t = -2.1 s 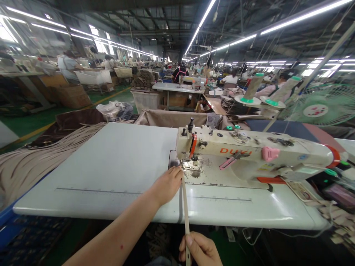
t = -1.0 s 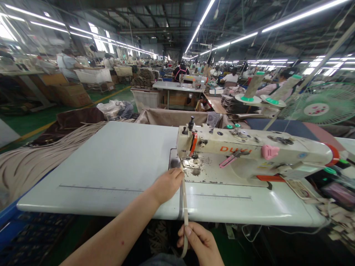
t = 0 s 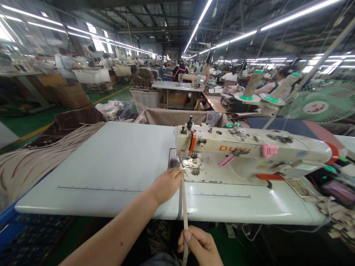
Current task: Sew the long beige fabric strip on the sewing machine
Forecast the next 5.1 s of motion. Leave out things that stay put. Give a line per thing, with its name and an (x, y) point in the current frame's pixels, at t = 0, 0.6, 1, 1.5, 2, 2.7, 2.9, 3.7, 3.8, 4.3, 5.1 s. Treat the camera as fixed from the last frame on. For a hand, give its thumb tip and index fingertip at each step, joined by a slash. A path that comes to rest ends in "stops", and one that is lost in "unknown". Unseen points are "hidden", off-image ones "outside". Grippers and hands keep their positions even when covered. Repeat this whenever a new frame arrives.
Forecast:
right hand: (183, 229)/(178, 246) (182, 238)/(178, 251) (182, 232)/(177, 234) (183, 228)/(178, 240) (183, 229)/(178, 242) (183, 230)/(178, 246) (183, 233)/(178, 249) (185, 222)/(178, 230) (185, 223)/(178, 234) (183, 227)/(178, 241) (183, 231)/(178, 249)

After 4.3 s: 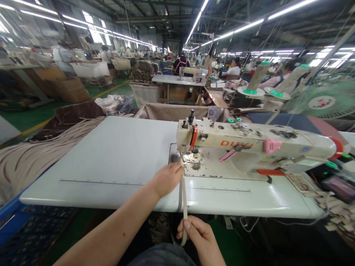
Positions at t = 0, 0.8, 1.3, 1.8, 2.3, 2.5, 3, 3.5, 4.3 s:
right hand: (184, 219)/(178, 232) (184, 222)/(179, 240) (180, 227)/(178, 233) (184, 218)/(178, 230) (183, 222)/(179, 237) (183, 222)/(179, 239) (183, 225)/(178, 242) (184, 228)/(179, 232) (183, 221)/(178, 231)

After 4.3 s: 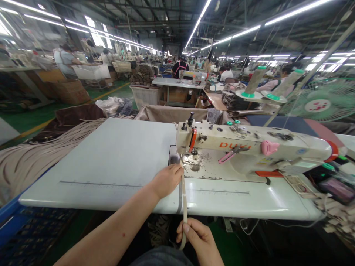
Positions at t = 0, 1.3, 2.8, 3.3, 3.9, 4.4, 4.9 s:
long beige fabric strip: (185, 204) (181, 202) (188, 211) (188, 211) (185, 206) (184, 202) (185, 201)
right hand: (183, 222)/(177, 233) (168, 243)/(168, 249) outside (180, 245)/(177, 252) (181, 242)/(178, 262) unknown

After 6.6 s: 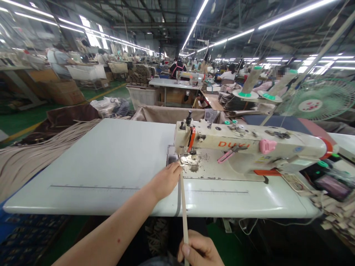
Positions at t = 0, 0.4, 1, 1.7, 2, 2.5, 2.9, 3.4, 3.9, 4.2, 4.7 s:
right hand: (181, 247)/(176, 264) (182, 250)/outside (182, 227)/(176, 232) (184, 232)/(178, 248) (184, 233)/(178, 250) (183, 235)/(177, 253) (178, 245)/(177, 261) (182, 230)/(176, 242) (184, 230)/(179, 243) (186, 230)/(178, 226) (183, 233)/(178, 253)

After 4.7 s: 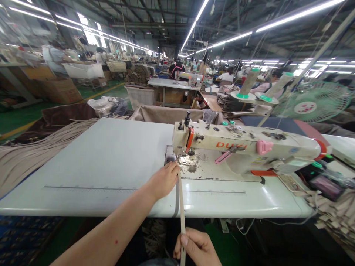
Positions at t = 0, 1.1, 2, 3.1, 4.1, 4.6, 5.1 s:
right hand: (180, 234)/(175, 254) (182, 230)/(176, 242) (182, 232)/(176, 247) (178, 229)/(174, 233) (181, 237)/(175, 253) (181, 238)/(174, 257) (180, 243)/(173, 262)

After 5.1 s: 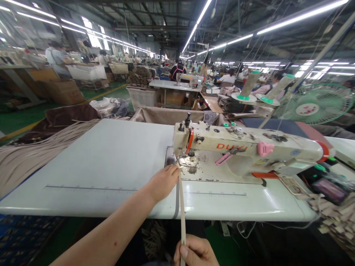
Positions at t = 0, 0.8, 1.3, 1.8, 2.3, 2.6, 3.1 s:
right hand: (179, 246)/(172, 264) (181, 233)/(176, 246) (181, 233)/(176, 248) (181, 234)/(175, 252) (181, 237)/(174, 254) (179, 241)/(177, 248) (178, 216)/(174, 216)

